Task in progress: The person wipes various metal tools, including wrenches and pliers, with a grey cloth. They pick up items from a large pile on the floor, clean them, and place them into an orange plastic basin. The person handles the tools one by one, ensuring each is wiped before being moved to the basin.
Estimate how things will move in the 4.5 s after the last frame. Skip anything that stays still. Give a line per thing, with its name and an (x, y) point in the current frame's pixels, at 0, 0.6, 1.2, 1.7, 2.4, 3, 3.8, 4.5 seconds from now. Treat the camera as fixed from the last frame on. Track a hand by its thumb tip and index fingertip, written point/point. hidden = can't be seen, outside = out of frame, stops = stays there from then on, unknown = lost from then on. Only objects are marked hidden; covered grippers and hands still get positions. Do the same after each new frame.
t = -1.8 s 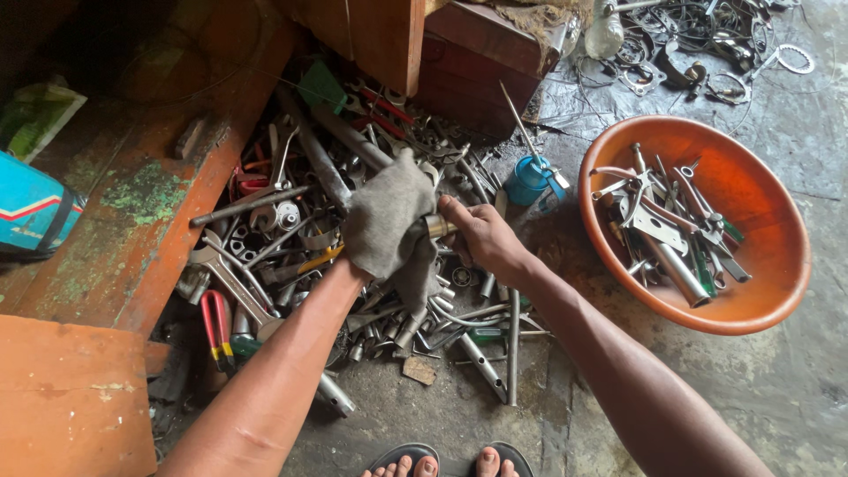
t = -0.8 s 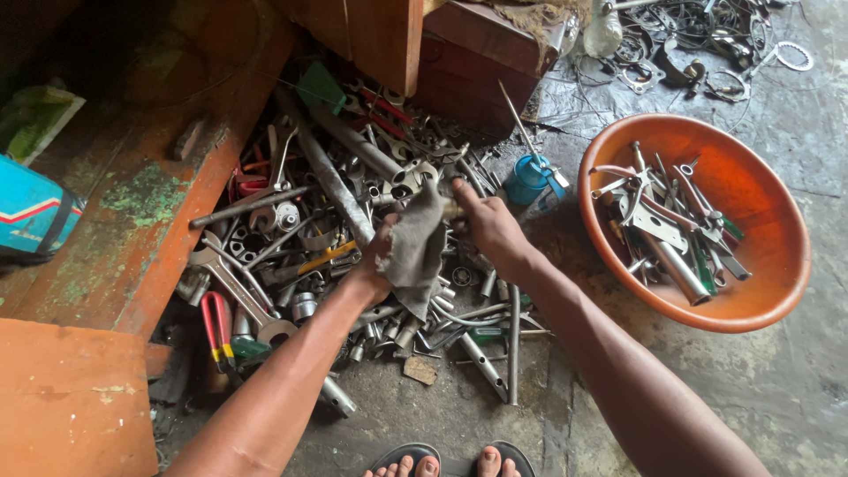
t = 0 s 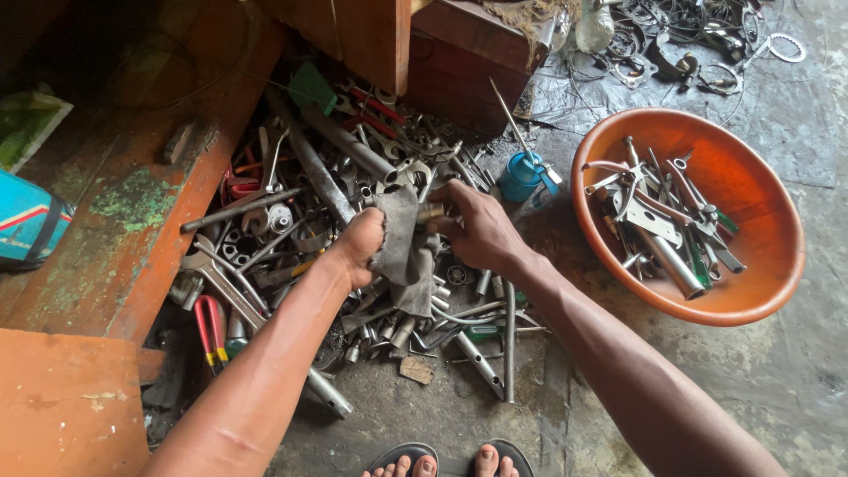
grey cloth: (403, 242) (420, 258) (377, 239) (333, 204) (230, 194) (203, 225) (216, 229) (201, 227)
metal socket tool: (433, 212) (456, 204) (517, 186) (677, 239) stops
red-handled oil filter wrench: (212, 339) (212, 339) (212, 339) (212, 339) (212, 339) (212, 339) (160, 371) (143, 371)
left hand: (411, 207)/(435, 218) (408, 225)/(428, 218) (357, 187)/(379, 191) (268, 152)/(304, 139) (167, 170)/(197, 163) (145, 185)/(178, 180) (163, 188)/(191, 184) (163, 192)/(191, 188)
right hand: (435, 220)/(434, 201) (464, 179)/(466, 219) (534, 171)/(516, 198) (614, 171)/(583, 182) (318, 284)/(317, 270) (263, 322)/(237, 318) (245, 337)/(209, 348) (240, 328)/(209, 326)

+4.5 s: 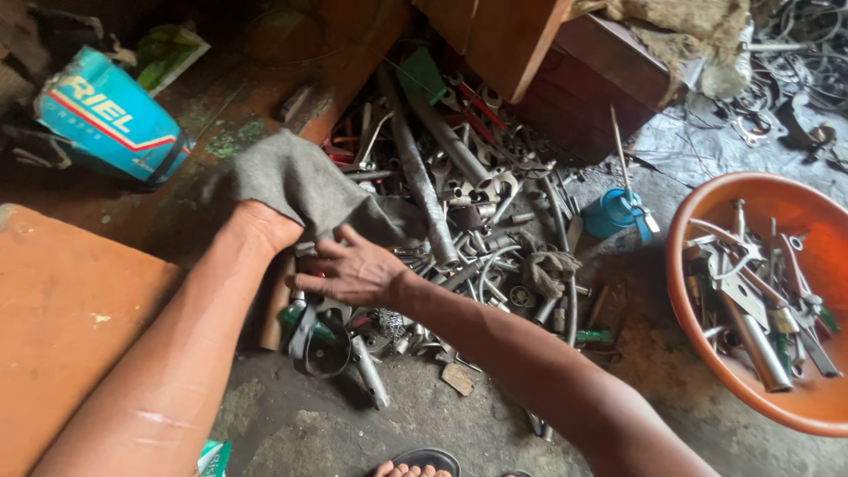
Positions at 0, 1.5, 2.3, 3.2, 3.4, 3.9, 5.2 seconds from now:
grey cloth: (305, 186) (494, 214) (490, 241) (465, 194) (479, 194) (472, 206) (473, 227)
red-handled oil filter wrench: (318, 331) (567, 247) (551, 250) (521, 252) (518, 253) (532, 250) (530, 257)
left hand: (281, 145)/(306, 147) (550, 240)/(552, 222) (536, 249)/(532, 263) (488, 152)/(487, 170) (503, 189)/(507, 202) (473, 226)/(467, 224) (480, 167)/(474, 187)
right hand: (320, 291)/(293, 281) (569, 245)/(571, 264) (551, 253)/(531, 243) (520, 220)/(510, 224) (524, 224)/(515, 222) (538, 226)/(526, 227) (522, 231)/(512, 250)

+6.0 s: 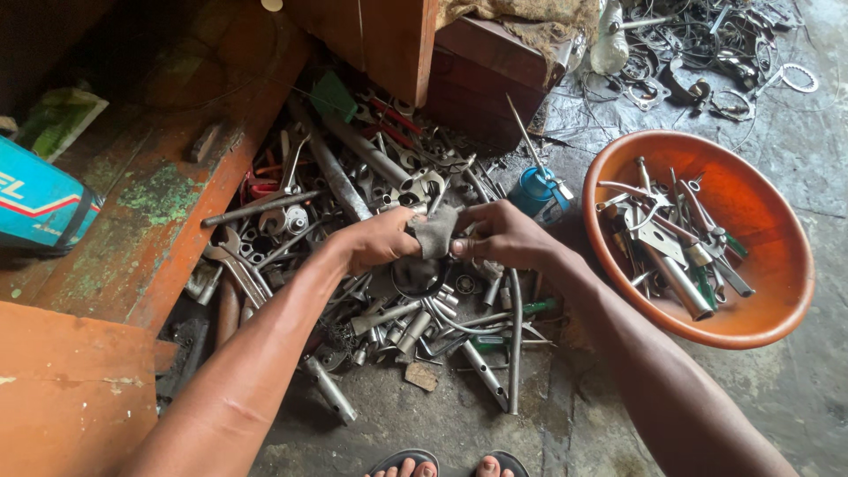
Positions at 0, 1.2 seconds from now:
grey cloth: (432, 236) (412, 243)
red-handled oil filter wrench: (424, 268) (416, 246)
left hand: (425, 253)/(437, 244) (396, 202)/(410, 227)
right hand: (451, 251)/(448, 231) (456, 235)/(455, 213)

